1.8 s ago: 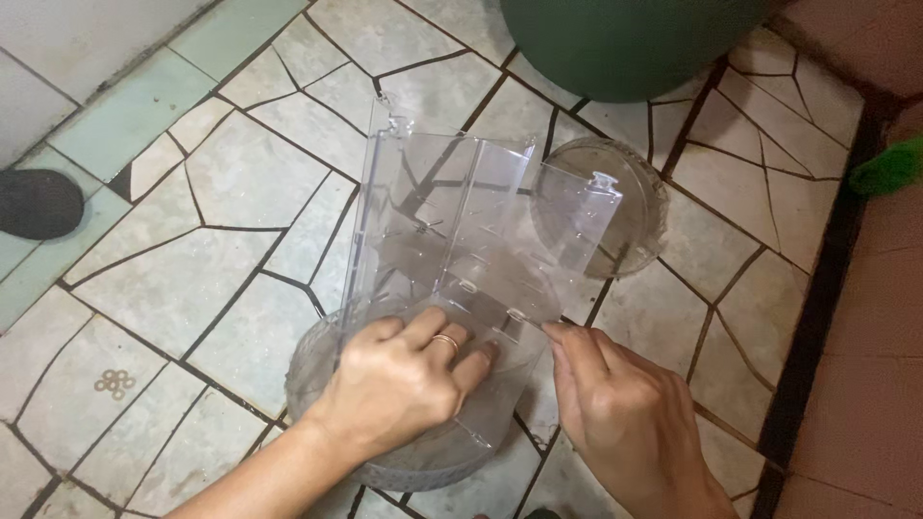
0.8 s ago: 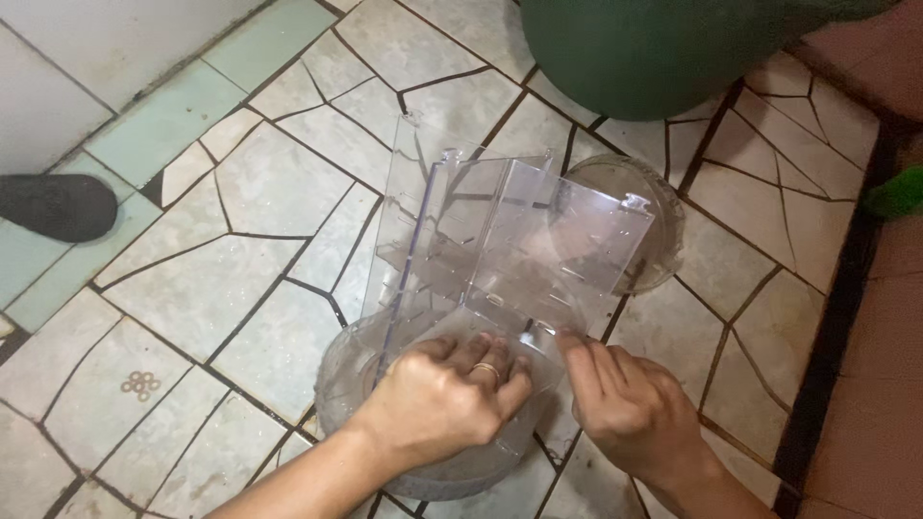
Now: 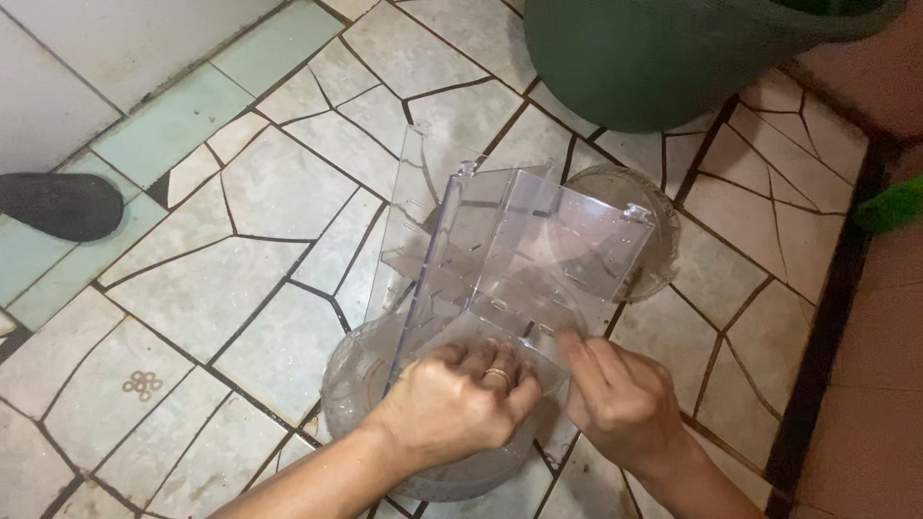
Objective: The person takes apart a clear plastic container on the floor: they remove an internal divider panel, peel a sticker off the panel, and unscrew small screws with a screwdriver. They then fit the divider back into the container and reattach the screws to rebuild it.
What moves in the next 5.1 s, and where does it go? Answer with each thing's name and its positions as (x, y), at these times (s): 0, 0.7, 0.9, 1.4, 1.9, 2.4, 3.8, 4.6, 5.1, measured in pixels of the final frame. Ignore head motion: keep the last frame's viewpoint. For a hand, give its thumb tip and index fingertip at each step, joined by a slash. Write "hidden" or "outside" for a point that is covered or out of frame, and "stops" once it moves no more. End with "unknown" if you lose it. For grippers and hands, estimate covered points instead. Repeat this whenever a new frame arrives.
clear plastic organizer with divider panels: (473, 310) (471, 314) (471, 315) (473, 323) (470, 315) (470, 308) (470, 332) (486, 380) (471, 387)
metal nail clipper tool: (549, 332) (549, 332) (550, 333) (551, 338) (562, 343) (591, 349) (602, 350) (632, 323) (553, 312)
left hand: (507, 392)/(513, 370) (504, 393)/(510, 372) (504, 393)/(512, 371) (509, 401)/(505, 378) (510, 400)/(513, 374) (506, 395)/(512, 366) (587, 477)/(550, 433) (495, 310)/(460, 310) (468, 285)/(449, 306)
right hand: (588, 367)/(567, 330) (591, 359)/(563, 326) (592, 360)/(564, 330) (579, 347)/(563, 329) (582, 362)/(574, 343) (585, 355)/(590, 333) (574, 325)/(570, 319) (594, 301)/(576, 278) (575, 322)/(565, 323)

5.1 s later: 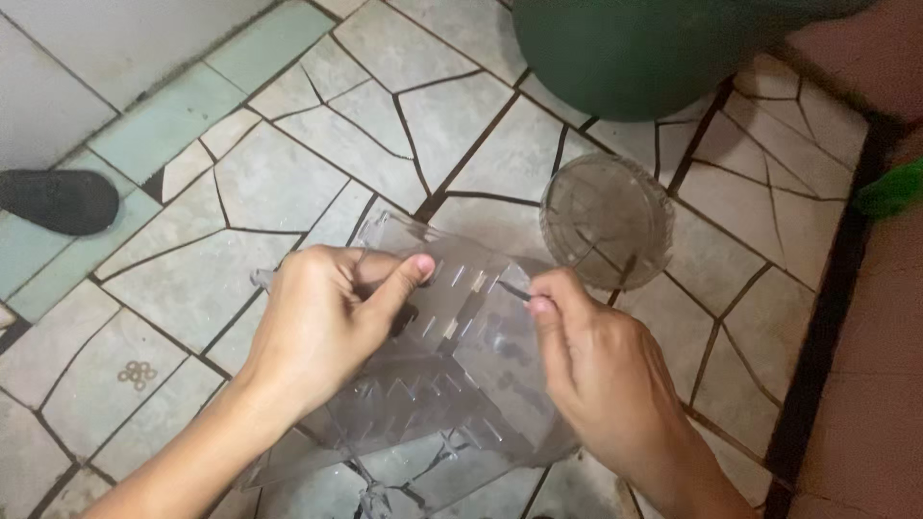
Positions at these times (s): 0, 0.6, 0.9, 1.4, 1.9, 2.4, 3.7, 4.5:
clear plastic organizer with divider panels: (433, 368) (438, 369) (440, 370) (451, 369) (465, 370) (463, 373) (458, 374) (444, 339)
metal nail clipper tool: (519, 294) (498, 298) (500, 296) (497, 299) (501, 283) (494, 291) (511, 287) (565, 320)
left hand: (427, 266)/(413, 289) (426, 265)/(413, 278) (430, 270)/(417, 270) (435, 275)/(419, 279) (443, 281)/(415, 294) (432, 278)/(419, 280) (442, 293)/(429, 290) (449, 285)/(409, 312)
right hand: (540, 303)/(533, 305) (521, 316)/(504, 294) (510, 308)/(504, 294) (521, 318)/(505, 290) (531, 278)/(505, 271) (525, 287)/(495, 284) (506, 301)/(504, 289) (529, 255)/(510, 257)

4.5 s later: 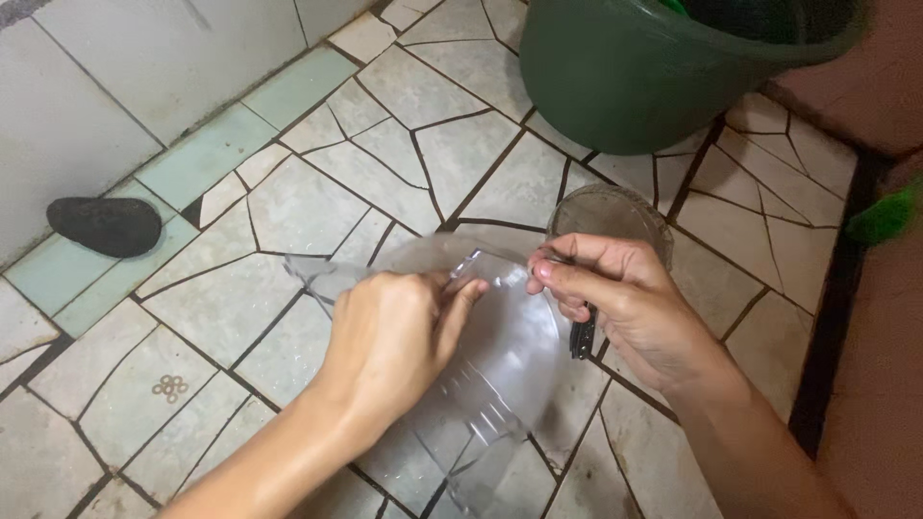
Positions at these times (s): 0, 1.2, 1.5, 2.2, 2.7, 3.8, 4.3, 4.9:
clear plastic organizer with divider panels: (459, 360) (453, 325) (450, 324) (455, 323) stops
metal nail clipper tool: (580, 324) (621, 346) (620, 360) (57, 374) (184, 395) (227, 353) (274, 262) (653, 352)
left hand: (476, 294)/(439, 319) (560, 298)/(543, 289) (567, 297)/(554, 274) outside (98, 367)/(107, 361) (75, 332)/(90, 344) outside (603, 292)/(544, 250)
right hand: (547, 267)/(530, 270) (622, 263)/(606, 261) (633, 263)/(611, 266) outside (123, 346)/(133, 343) (162, 318)/(168, 312) (150, 154)/(145, 180) (590, 275)/(564, 265)

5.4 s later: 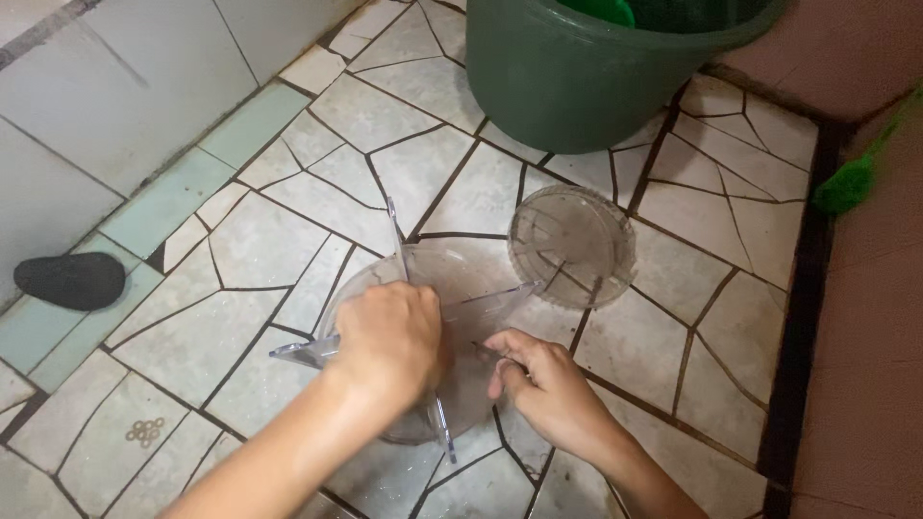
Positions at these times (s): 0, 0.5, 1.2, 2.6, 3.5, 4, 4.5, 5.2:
clear plastic organizer with divider panels: (430, 343) (421, 352) (408, 348) (420, 353) (428, 355) (428, 359) (431, 355) (439, 357)
metal nail clipper tool: (493, 353) (496, 349) (424, 335) (410, 336) (407, 339) (417, 368) (413, 342) (446, 376)
left hand: (421, 341)/(411, 327) (396, 324)/(370, 334) (332, 321)/(336, 339) (311, 337)/(308, 381) (316, 339)/(326, 367) (314, 335)/(321, 354) (320, 335)/(324, 369) (330, 342)/(335, 365)
right hand: (505, 366)/(485, 352) (495, 351)/(477, 352) (439, 343)/(429, 327) (416, 340)/(412, 343) (431, 348)/(403, 329) (449, 365)/(414, 358) (423, 345)/(422, 335) (438, 354)/(428, 352)

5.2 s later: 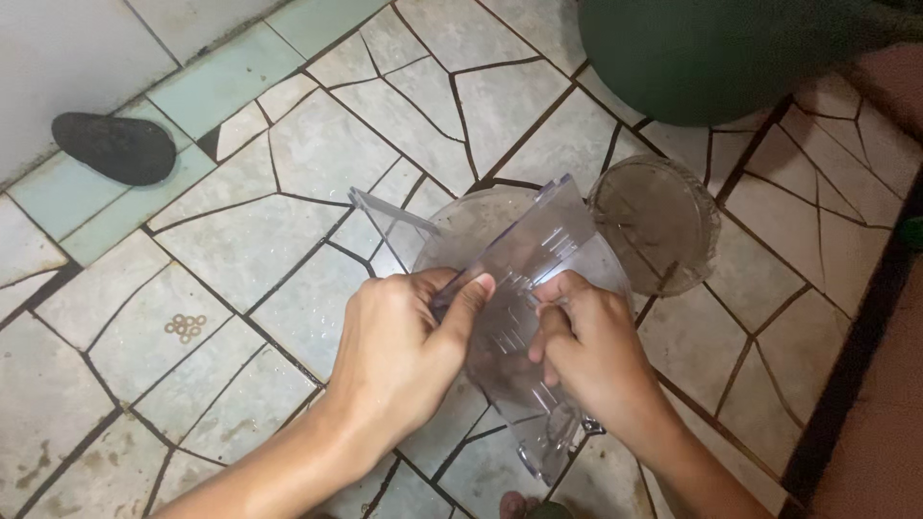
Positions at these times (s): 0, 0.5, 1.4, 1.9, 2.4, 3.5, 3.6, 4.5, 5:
metal nail clipper tool: (555, 339) (575, 355) (575, 350) (535, 289) (535, 298) (582, 355) (581, 355) (545, 290) (540, 290)
left hand: (483, 282)/(471, 306) (479, 276)/(464, 307) (486, 282)/(469, 314) (481, 270)/(462, 322) (488, 277)/(469, 319) (495, 275)/(477, 304) (495, 275)/(476, 309) (498, 278)/(475, 319) (505, 277)/(496, 312)
right hand: (551, 314)/(537, 309) (553, 305)/(542, 303) (550, 303)/(541, 301) (544, 297)/(528, 288) (556, 304)/(529, 285) (561, 309)/(545, 308) (559, 309)/(546, 307) (559, 293)/(546, 288) (571, 297)/(544, 279)

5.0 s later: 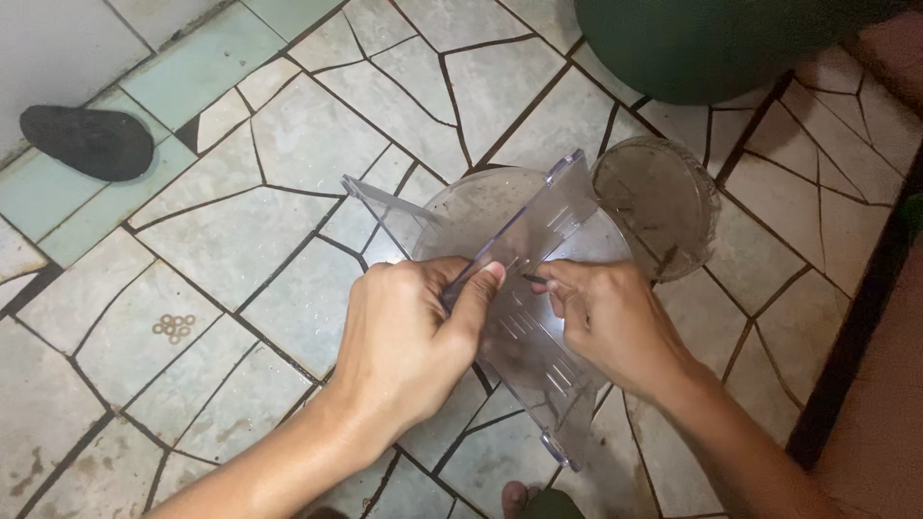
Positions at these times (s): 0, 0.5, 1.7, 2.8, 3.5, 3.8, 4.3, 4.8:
clear plastic organizer with divider panels: (512, 296) (513, 296) (519, 299) (515, 294) (511, 295) (515, 295) (534, 275) (518, 285)
metal nail clipper tool: (535, 278) (537, 276) (550, 306) (539, 281) (536, 277) (545, 268) (556, 246) (525, 263)
left hand: (498, 267)/(489, 303) (498, 268)/(488, 301) (499, 271)/(487, 285) (471, 268)/(466, 277) (468, 267)/(460, 266) (481, 265)/(462, 280) (494, 271)/(472, 294) (445, 300)/(353, 330)
right hand: (567, 284)/(539, 266) (577, 285)/(542, 263) (587, 318)/(555, 300) (551, 290)/(547, 296) (549, 285)/(532, 298) (561, 278)/(547, 283) (572, 264)/(566, 248) (546, 281)/(535, 269)

